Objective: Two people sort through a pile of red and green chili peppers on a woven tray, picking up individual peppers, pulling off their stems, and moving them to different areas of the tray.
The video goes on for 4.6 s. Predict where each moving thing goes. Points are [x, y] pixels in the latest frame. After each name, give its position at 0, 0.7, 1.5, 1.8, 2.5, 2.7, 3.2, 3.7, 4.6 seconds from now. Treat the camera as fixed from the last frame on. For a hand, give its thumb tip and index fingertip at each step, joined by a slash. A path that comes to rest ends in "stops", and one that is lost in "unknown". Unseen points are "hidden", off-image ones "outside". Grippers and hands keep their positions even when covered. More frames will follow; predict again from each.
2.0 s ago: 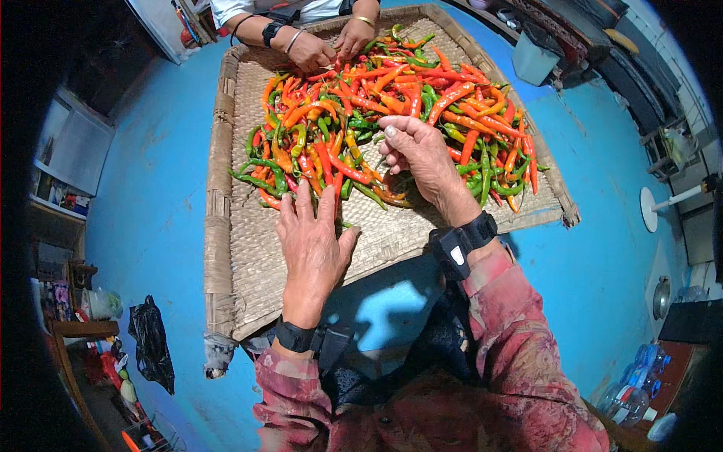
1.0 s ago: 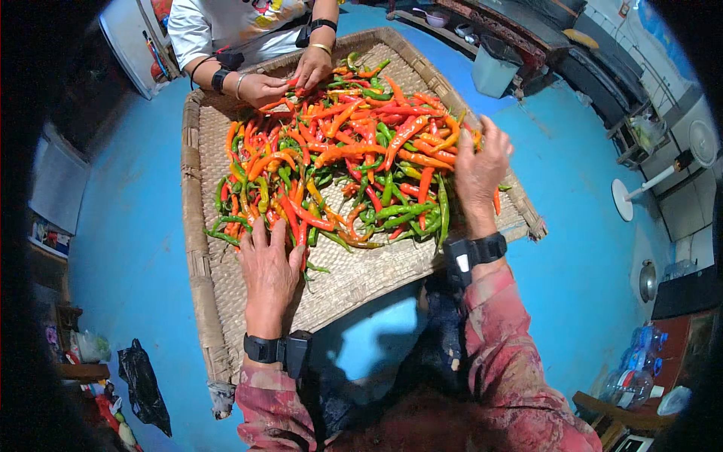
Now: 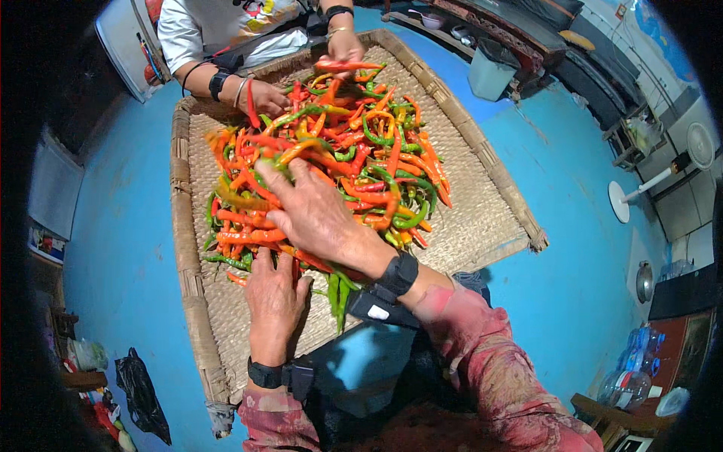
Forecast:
pile of red and green chili peppers: [322, 175] [292, 211] [316, 192] [302, 204] [290, 206] stops
short dark green chili pepper: hidden hidden hidden [373, 193] [373, 193] [373, 193] [372, 190] [460, 147] [437, 170]
left hand: [304, 281]/[287, 257] [318, 273]/[308, 255] [279, 274]/[270, 242] [291, 271]/[286, 251] [271, 274]/[265, 247] [283, 269]/[276, 248] [306, 274]/[302, 258] [324, 280]/[322, 266] [334, 285]/[332, 270]
right hand: [276, 215]/[269, 160] [384, 250]/[378, 183] [337, 228]/[325, 197] [361, 281]/[365, 275] [401, 189]/[403, 173] [394, 201]/[402, 183] [374, 200]/[380, 186] [457, 162]/[465, 141] [393, 201]/[394, 185]

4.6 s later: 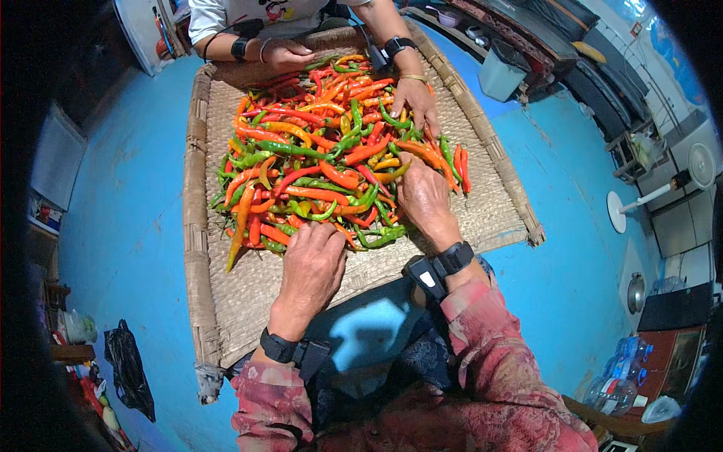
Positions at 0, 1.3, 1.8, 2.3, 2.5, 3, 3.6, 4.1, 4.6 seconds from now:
slim yellow-orange chili pepper: [391, 174] [379, 193] [476, 135] [448, 161] stops
thick green chili pepper: hidden [398, 147] [398, 147] [398, 147] [398, 147] [384, 147] [454, 120] [475, 113] [479, 145]
right hand: [403, 179]/[405, 164] [369, 205]/[372, 187] [500, 140]/[485, 140] [403, 170]/[408, 156] [380, 176]/[393, 169] [401, 152]/[405, 162] [493, 143]/[476, 152] [495, 139]/[475, 144] [445, 141]/[439, 143]

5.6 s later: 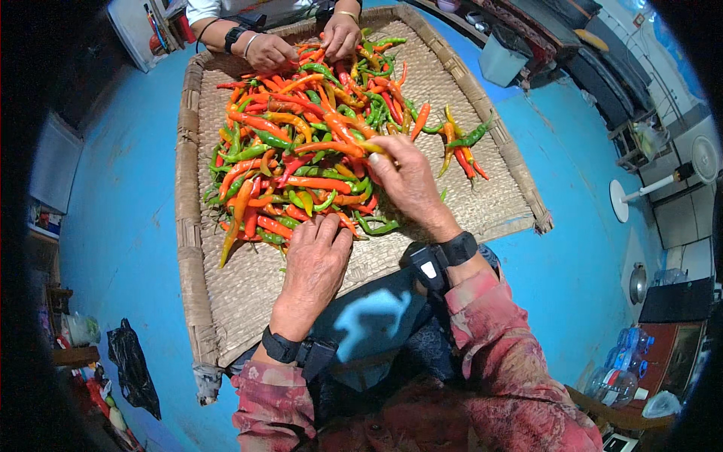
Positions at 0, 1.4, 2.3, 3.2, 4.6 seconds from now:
slender orange chili pepper: [332, 147] [439, 148] [439, 148] hidden hidden
straight orange-red chili pepper: hidden [373, 135] [462, 108] [471, 127] [471, 127]
thin green chili pepper: hidden hidden hidden [409, 95] [442, 107]
right hand: [373, 159]/[371, 141] [378, 162]/[385, 144] [486, 126]/[482, 119] [427, 121]/[432, 116] [390, 150]/[396, 131]

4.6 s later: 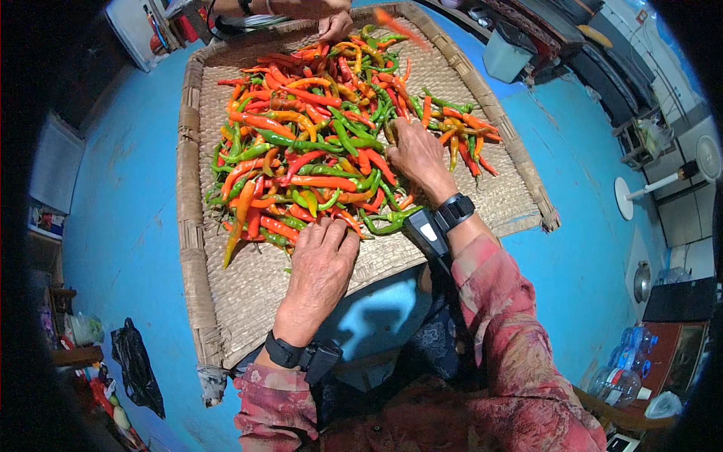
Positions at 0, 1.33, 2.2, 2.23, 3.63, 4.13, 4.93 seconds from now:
brownish yellow chili pepper: [395, 132] [454, 161] stops
thin curved orange chili pepper: [407, 200] [407, 200] [405, 201] [405, 201] [404, 106] stops
long wrinkled green chili pepper: [401, 215] [401, 215] [401, 215] [401, 215] [410, 209] [479, 132] [482, 140]
right hand: [394, 146]/[400, 127] [489, 128]/[496, 122] [413, 195]/[411, 185] [414, 196]/[411, 186] [416, 206]/[414, 194] [477, 146]/[478, 127] [478, 143]/[477, 126]

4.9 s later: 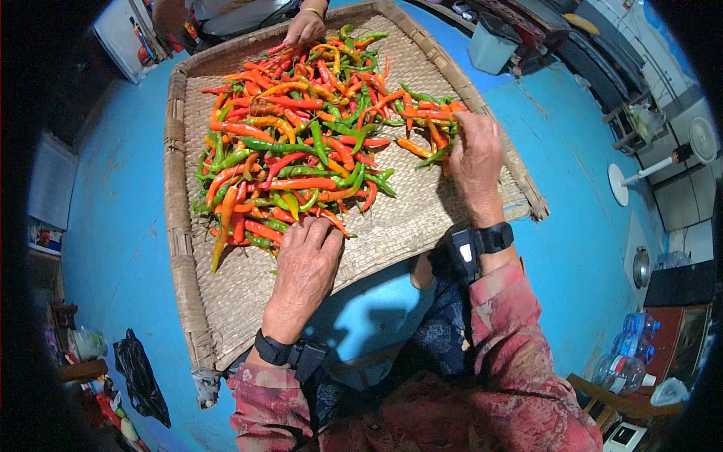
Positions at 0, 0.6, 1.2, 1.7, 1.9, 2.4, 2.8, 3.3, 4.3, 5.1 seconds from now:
long wrinkled green chili pepper: [454, 130] [480, 162] stops
small red chili pepper: [369, 197] [369, 197] [369, 197] [357, 207] stops
crimson chili pepper: [363, 158] [355, 162] [454, 142] [460, 155] stops
long orange-red chili pepper: [304, 183] [304, 183] [304, 183] [304, 183] [304, 183] [306, 183] [335, 165] [468, 94] [470, 142] [470, 142]
curved green chili pepper: [351, 177] [351, 177] [351, 177] [351, 177] [351, 177] [341, 176] [378, 152] [424, 139] [391, 154] [484, 128]
right hand: [460, 135]/[458, 118] [363, 176]/[355, 159] [471, 131]/[476, 116] [348, 192]/[347, 160] [347, 189]/[345, 159] [345, 186]/[347, 167] [377, 159]/[380, 150] [447, 113]/[433, 120] [403, 135]/[399, 129] [362, 163]/[363, 143]

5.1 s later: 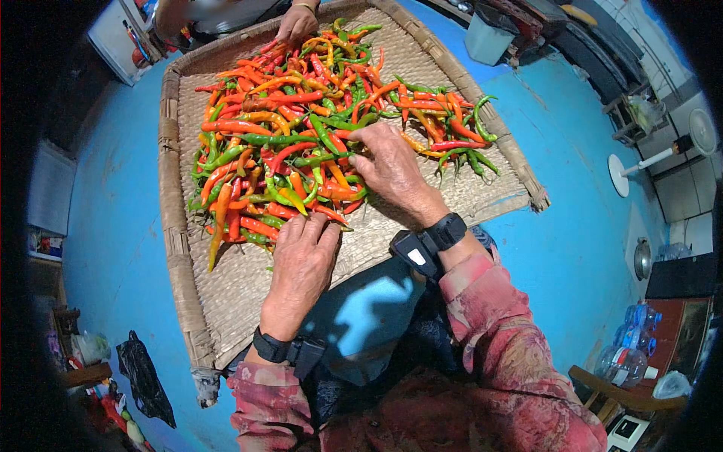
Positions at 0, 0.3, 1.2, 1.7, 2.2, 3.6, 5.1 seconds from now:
curved orange-red chili pepper: [338, 145] [335, 145] [419, 73] [503, 83] [513, 110] [467, 106] hidden
right hand: [355, 157]/[356, 136] [344, 180]/[344, 139] [416, 111]/[418, 114] [484, 101]/[478, 102] [484, 103]/[485, 110] [459, 109]/[476, 101] [292, 213]/[272, 162]

